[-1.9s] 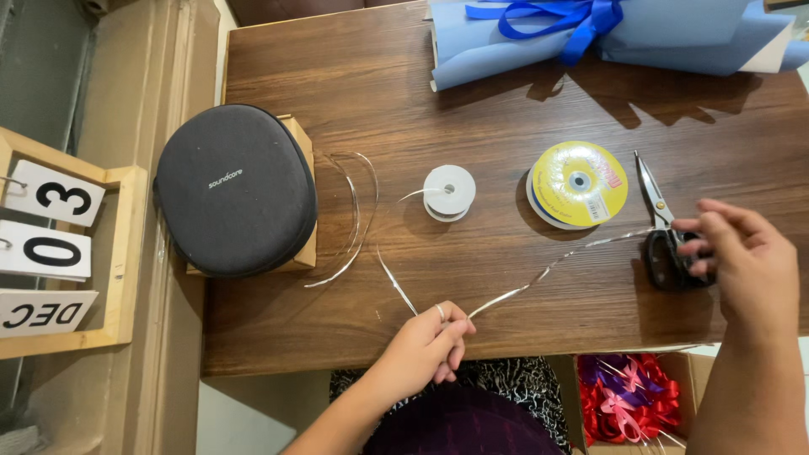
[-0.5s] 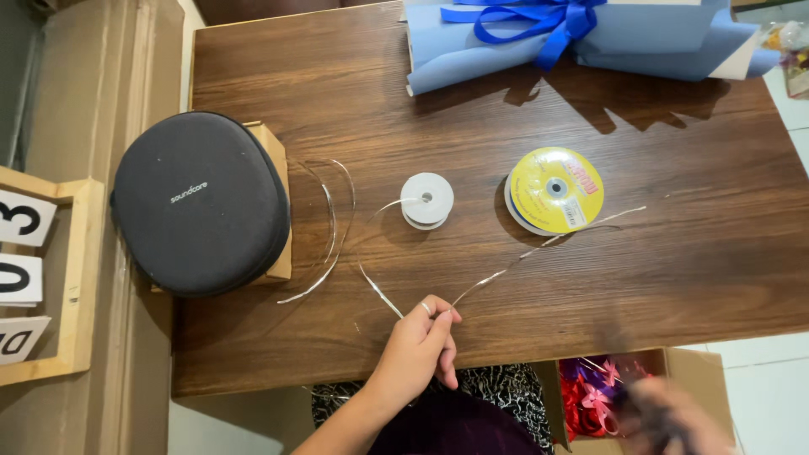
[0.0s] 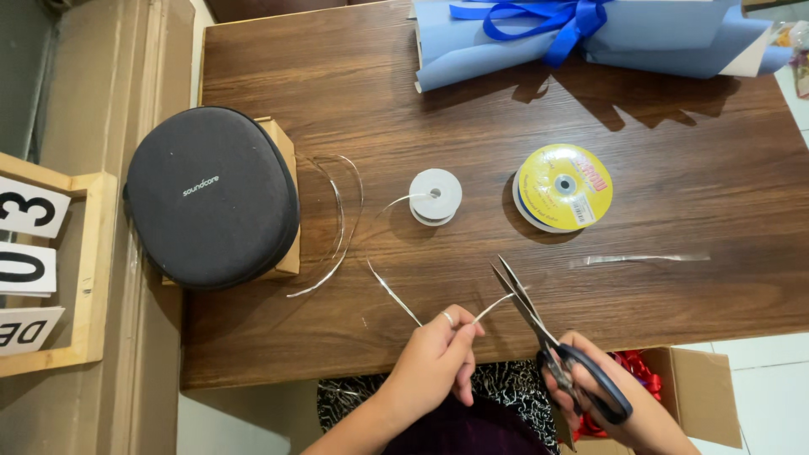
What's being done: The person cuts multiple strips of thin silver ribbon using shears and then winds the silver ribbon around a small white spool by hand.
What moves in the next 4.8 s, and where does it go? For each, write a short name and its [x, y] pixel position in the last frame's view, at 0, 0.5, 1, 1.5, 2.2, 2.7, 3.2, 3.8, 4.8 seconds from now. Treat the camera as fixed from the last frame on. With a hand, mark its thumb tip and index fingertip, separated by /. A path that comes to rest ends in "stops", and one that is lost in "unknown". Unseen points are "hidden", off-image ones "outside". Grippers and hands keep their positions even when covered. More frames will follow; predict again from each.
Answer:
black-handled shears: [549, 344] [539, 331] [535, 341] [545, 333] [501, 316] [491, 323] [517, 333] [585, 327] [737, 221]
long thin silver ribbon: [496, 305] [496, 294] [516, 279] [500, 280] [463, 267] [454, 274] [408, 313] [526, 366] [520, 325]
left hand: [471, 328]/[480, 340] [473, 325]/[482, 335] [498, 293]/[497, 304] [488, 302]/[497, 305] [455, 286]/[461, 303] [442, 298]/[449, 315] [472, 350]/[476, 364] [523, 384]/[524, 385] [411, 323]/[387, 310]
right hand: [566, 367]/[556, 374] [556, 347]/[547, 353] [544, 363]/[542, 358] [555, 361]/[547, 345] [508, 339]/[510, 324] [499, 341]/[506, 341] [507, 373]/[529, 303] [567, 365]/[583, 301] [707, 251]/[742, 212]

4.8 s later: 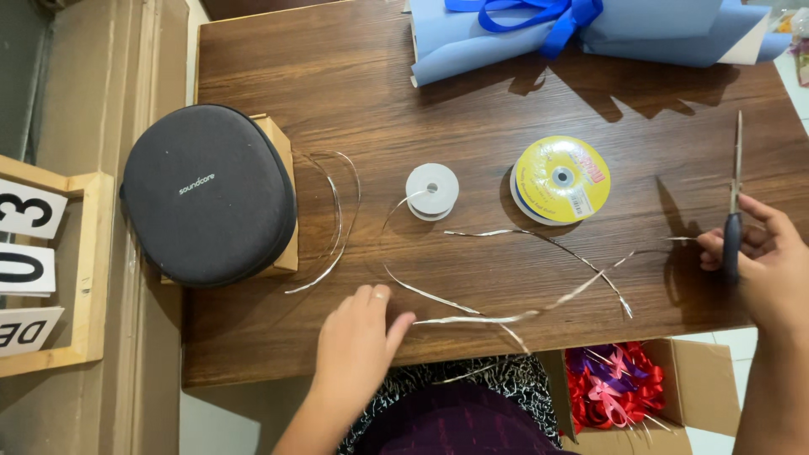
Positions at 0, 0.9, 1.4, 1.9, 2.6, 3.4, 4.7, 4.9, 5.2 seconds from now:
black-handled shears: [734, 209] [745, 209] [703, 198] [716, 204] [533, 362] [518, 341] [756, 304] [780, 298] [760, 235]
long thin silver ribbon: [518, 317] [538, 292] [519, 290] [503, 293] [496, 286] [490, 293] [553, 324] [535, 320] [511, 284]
left hand: [410, 317]/[385, 304] [479, 311]/[486, 327] [457, 311]/[458, 316] [451, 308]/[450, 314] [459, 303]/[462, 301] [456, 309]/[457, 306] [454, 351]/[453, 358] [426, 345]/[426, 348] [417, 313]/[419, 318]
right hand: [705, 240]/[739, 199] [710, 238]/[732, 196] [683, 232]/[707, 186] [693, 209]/[729, 169] [552, 391]/[516, 371] [529, 369]/[499, 344] [720, 296]/[730, 268] [782, 268]/[773, 253] [718, 220]/[762, 209]

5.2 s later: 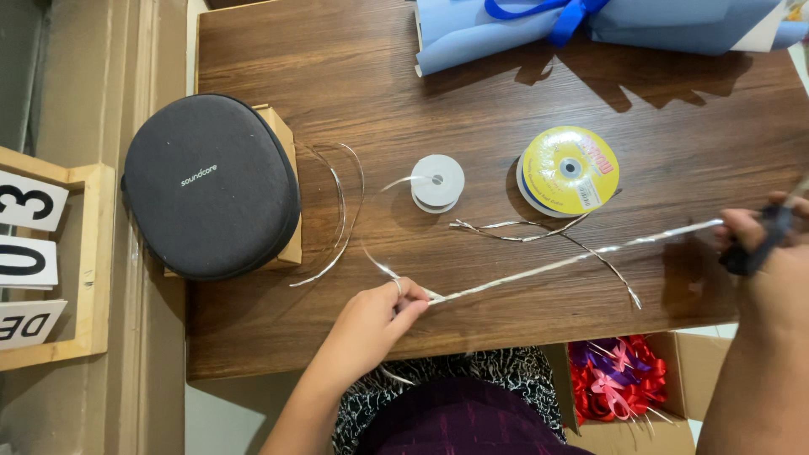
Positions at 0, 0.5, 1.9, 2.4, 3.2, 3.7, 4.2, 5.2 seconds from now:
black-handled shears: [774, 227] [723, 205] [496, 300] [511, 327] [645, 302] [564, 376] [690, 383] [778, 301]
small white spool of silver ribbon: [436, 182] [436, 182] [436, 182] [436, 182] [436, 182] [436, 182] [447, 176] [374, 90]
long thin silver ribbon: [518, 277] [480, 269] [429, 271] [417, 323] [473, 391] [519, 397] [574, 400] [506, 353]
left hand: [423, 304]/[426, 310] [411, 294]/[407, 304] [415, 284]/[411, 300] [397, 333]/[394, 340] [452, 396]/[447, 406] [507, 399]/[493, 394] [455, 196]/[450, 146] [448, 372]/[427, 370]
right hand: [731, 212]/[777, 200] [709, 205]/[738, 196] [495, 320]/[491, 307] [499, 368]/[504, 321] [604, 334]/[621, 300] [540, 403]/[551, 360] [645, 425]/[651, 366] [733, 329]/[744, 300]

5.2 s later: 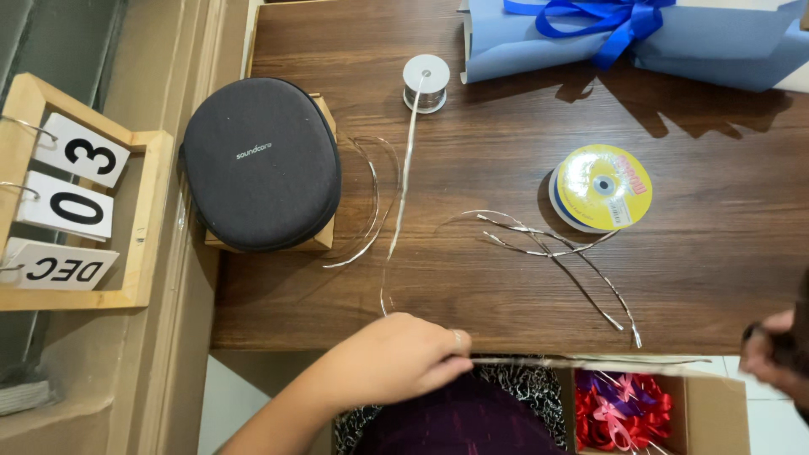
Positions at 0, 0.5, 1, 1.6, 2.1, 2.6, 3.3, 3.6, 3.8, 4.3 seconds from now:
black-handled shears: [796, 341] [700, 234] [686, 223] [775, 244] [780, 359] [537, 323] [500, 298] [501, 295] [552, 307] [679, 277]
long thin silver ribbon: [518, 361] [508, 301] [502, 290] [481, 299] [472, 240] [442, 221] [454, 254] [444, 259] [421, 257] [391, 261]
left hand: [468, 367]/[446, 364] [446, 313]/[444, 317] [439, 300]/[434, 307] [444, 302]/[444, 311] [460, 260]/[458, 262] [434, 245]/[432, 250] [442, 269]/[439, 275] [436, 268]/[433, 275] [416, 267]/[416, 271] [433, 295]/[437, 295]
right hand: [748, 365]/[761, 337] [686, 263]/[706, 233] [677, 253]/[696, 221] [732, 240]/[760, 224] outside/[732, 375] [542, 370]/[505, 323] [493, 332]/[486, 303] [491, 322]/[488, 304] [540, 333]/[530, 300] [668, 307]/[693, 274]

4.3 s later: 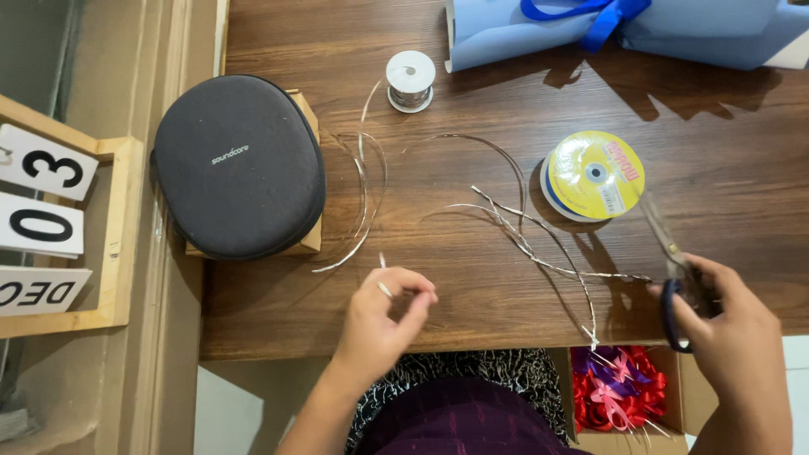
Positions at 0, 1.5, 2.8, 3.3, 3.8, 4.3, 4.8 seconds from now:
black-handled shears: [675, 263] [732, 241] stops
small white spool of silver ribbon: [410, 80] [424, 117] [552, 272] [524, 260] [529, 286] [489, 258] [467, 240]
long thin silver ribbon: [382, 263] [552, 300] [595, 347] [484, 393] [505, 345] [518, 315] [589, 293]
left hand: [426, 296]/[431, 296] [420, 90]/[402, 91] [524, 320]/[526, 320] [444, 266]/[447, 265] [494, 336]/[482, 340] [469, 309]/[459, 314] [448, 236]/[440, 233]
right hand: [664, 294]/[689, 259] [566, 336]/[544, 295] [615, 315]/[610, 283] [511, 385]/[510, 333] [462, 377]/[458, 335] [552, 334]/[528, 340] [629, 300]/[642, 292]

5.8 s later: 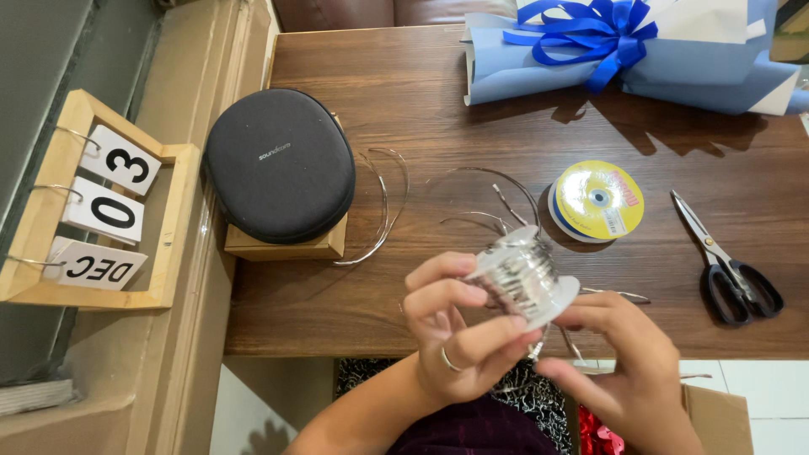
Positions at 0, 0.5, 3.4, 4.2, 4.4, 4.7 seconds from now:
small white spool of silver ribbon: [522, 278] [542, 316] [287, 306] stops
long thin silver ribbon: [540, 344] [601, 297] [350, 393] [564, 348] [568, 353] [530, 372]
left hand: [527, 331]/[520, 332] [548, 370]/[533, 369] outside/[515, 449] [434, 389]/[429, 389] [395, 398]/[390, 403] [396, 396]/[390, 357]
right hand: [536, 359]/[555, 320] [604, 355]/[604, 324] [755, 434]/outside [729, 305]/[722, 324] [783, 301]/[776, 296] [710, 304]/[708, 306]

